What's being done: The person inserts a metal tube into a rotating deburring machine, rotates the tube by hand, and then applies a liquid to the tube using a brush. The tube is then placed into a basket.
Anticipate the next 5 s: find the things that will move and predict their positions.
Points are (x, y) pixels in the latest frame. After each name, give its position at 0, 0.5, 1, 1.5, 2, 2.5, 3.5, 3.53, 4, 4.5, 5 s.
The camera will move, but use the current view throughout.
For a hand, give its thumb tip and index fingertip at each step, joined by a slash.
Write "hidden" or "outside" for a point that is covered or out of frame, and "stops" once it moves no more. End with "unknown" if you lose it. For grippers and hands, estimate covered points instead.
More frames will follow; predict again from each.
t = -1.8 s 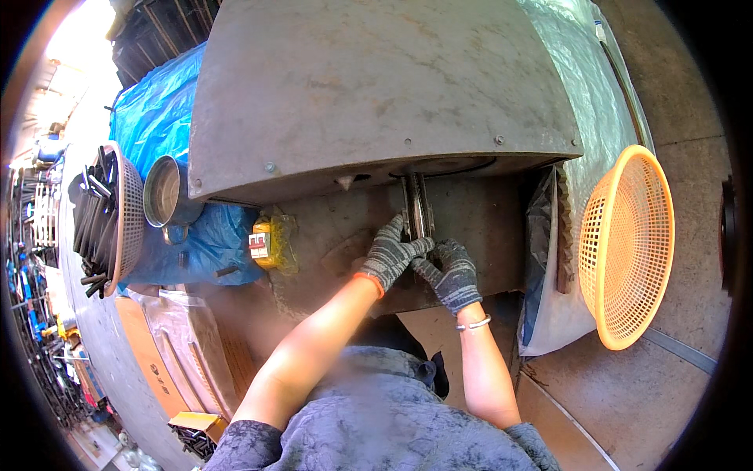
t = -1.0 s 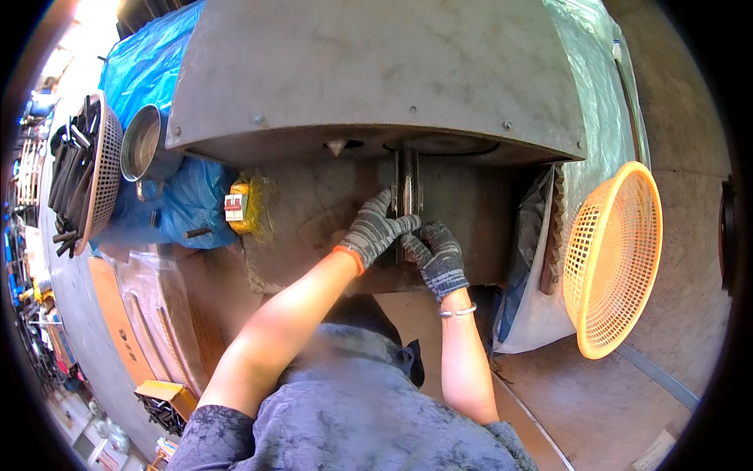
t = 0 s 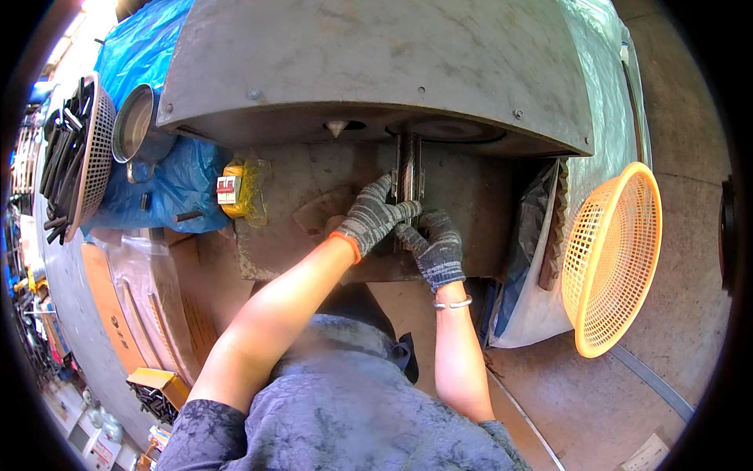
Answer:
dark metal tube: (408, 188) (410, 187) (410, 188) (411, 189) (409, 186) (409, 188) (407, 189) (409, 188) (409, 187) (406, 192) (346, 191)
left hand: (420, 207)/(409, 183) (420, 206)/(411, 183) (423, 207)/(410, 183) (425, 208)/(410, 182) (424, 205)/(412, 186) (424, 206)/(409, 185) (423, 208)/(409, 185) (423, 208)/(409, 185) (425, 208)/(409, 183) (409, 200)/(386, 174) (356, 185)/(367, 186)
right hand: (400, 230)/(415, 227) (406, 230)/(414, 224) (400, 228)/(413, 226) (401, 228)/(411, 225) (402, 228)/(412, 223) (403, 229)/(413, 227) (401, 230)/(413, 226) (401, 230)/(413, 226) (402, 231)/(415, 224) (398, 238)/(418, 215) (349, 241)/(349, 223)

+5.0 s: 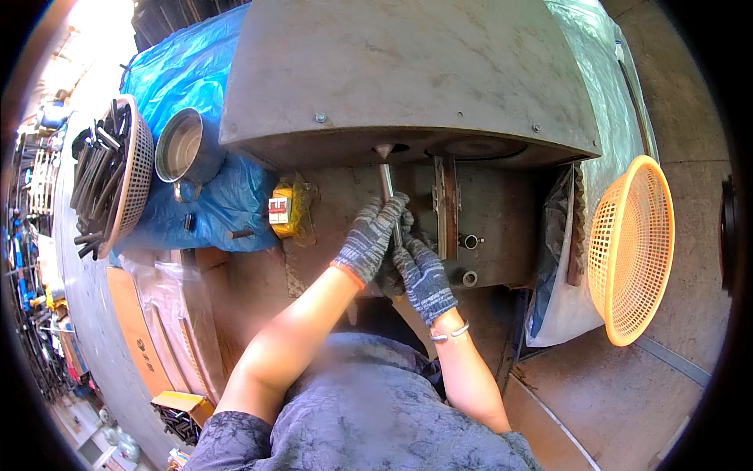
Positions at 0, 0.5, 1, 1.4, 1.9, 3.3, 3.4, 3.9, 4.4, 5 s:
dark metal tube: (392, 208) (392, 201) (424, 220) (477, 201) (473, 191) (418, 238) (377, 245) (168, 137) (216, 144) (453, 209)
left hand: (403, 202)/(411, 203) (398, 194)/(408, 198) (426, 213)/(435, 212) (484, 197)/(485, 201) (478, 182)/(482, 186) (393, 253)/(401, 222) (357, 250)/(359, 216) (236, 269)/(212, 246) (235, 223)/(238, 196) (446, 221)/(428, 199)
right hand: (397, 255)/(395, 239) (390, 246)/(390, 232) (424, 263)/(422, 254) (470, 240)/(473, 235) (469, 224)/(468, 216) (434, 255)/(447, 225) (402, 262)/(409, 236) (178, 133)/(168, 119) (245, 160)/(248, 143) (452, 251)/(464, 248)

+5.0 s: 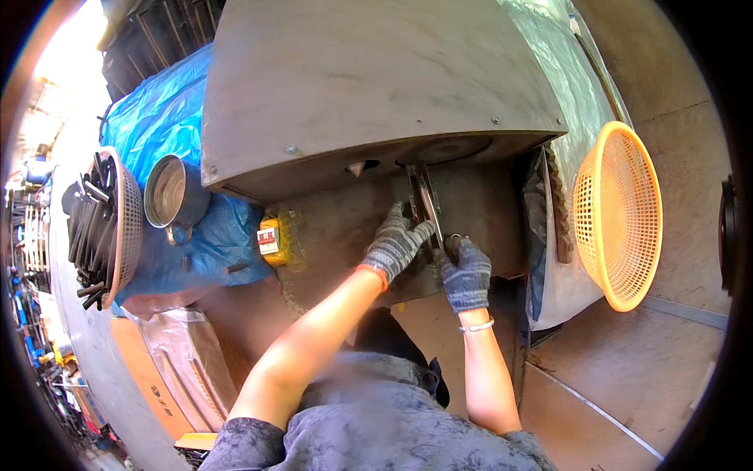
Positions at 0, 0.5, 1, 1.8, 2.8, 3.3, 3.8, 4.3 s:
left hand: (427, 224)/(408, 207) (433, 221)/(424, 204) stops
right hand: (439, 253)/(449, 247) (436, 245)/(446, 230) (427, 244)/(434, 239) stops

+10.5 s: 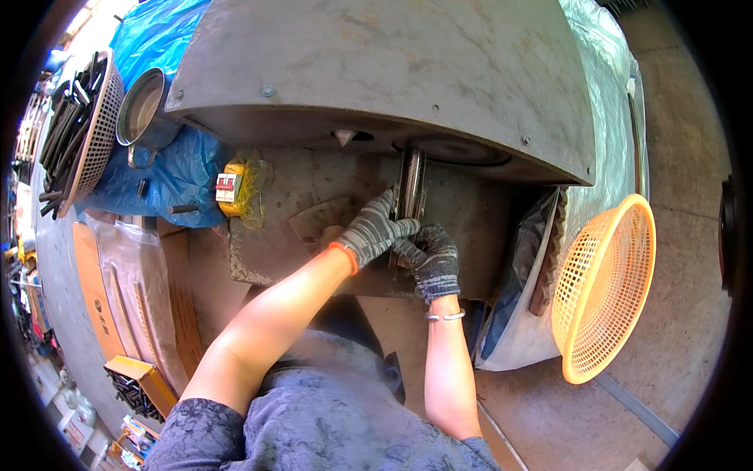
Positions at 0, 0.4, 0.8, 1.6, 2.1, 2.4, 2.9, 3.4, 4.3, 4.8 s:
dark metal tube: (409, 201) (409, 201) (410, 207) (396, 234) (296, 203) (103, 111) (140, 99) (311, 157) (405, 204) (403, 200)
left hand: (422, 224)/(414, 199) (422, 225)/(411, 194) (411, 221)/(391, 189) (406, 246)/(411, 223) (280, 214)/(294, 173) (222, 224)/(235, 193) (183, 235)/(192, 210) (259, 240)/(266, 209) (415, 225)/(410, 205) (412, 223)/(410, 206)
right hand: (400, 243)/(410, 239) (393, 246)/(415, 229) (392, 251)/(416, 236) (385, 284)/(396, 269) (342, 254)/(356, 234) (110, 104)/(109, 79) (136, 88)/(134, 77) (331, 202)/(351, 188) (402, 249)/(429, 230) (397, 251)/(412, 240)

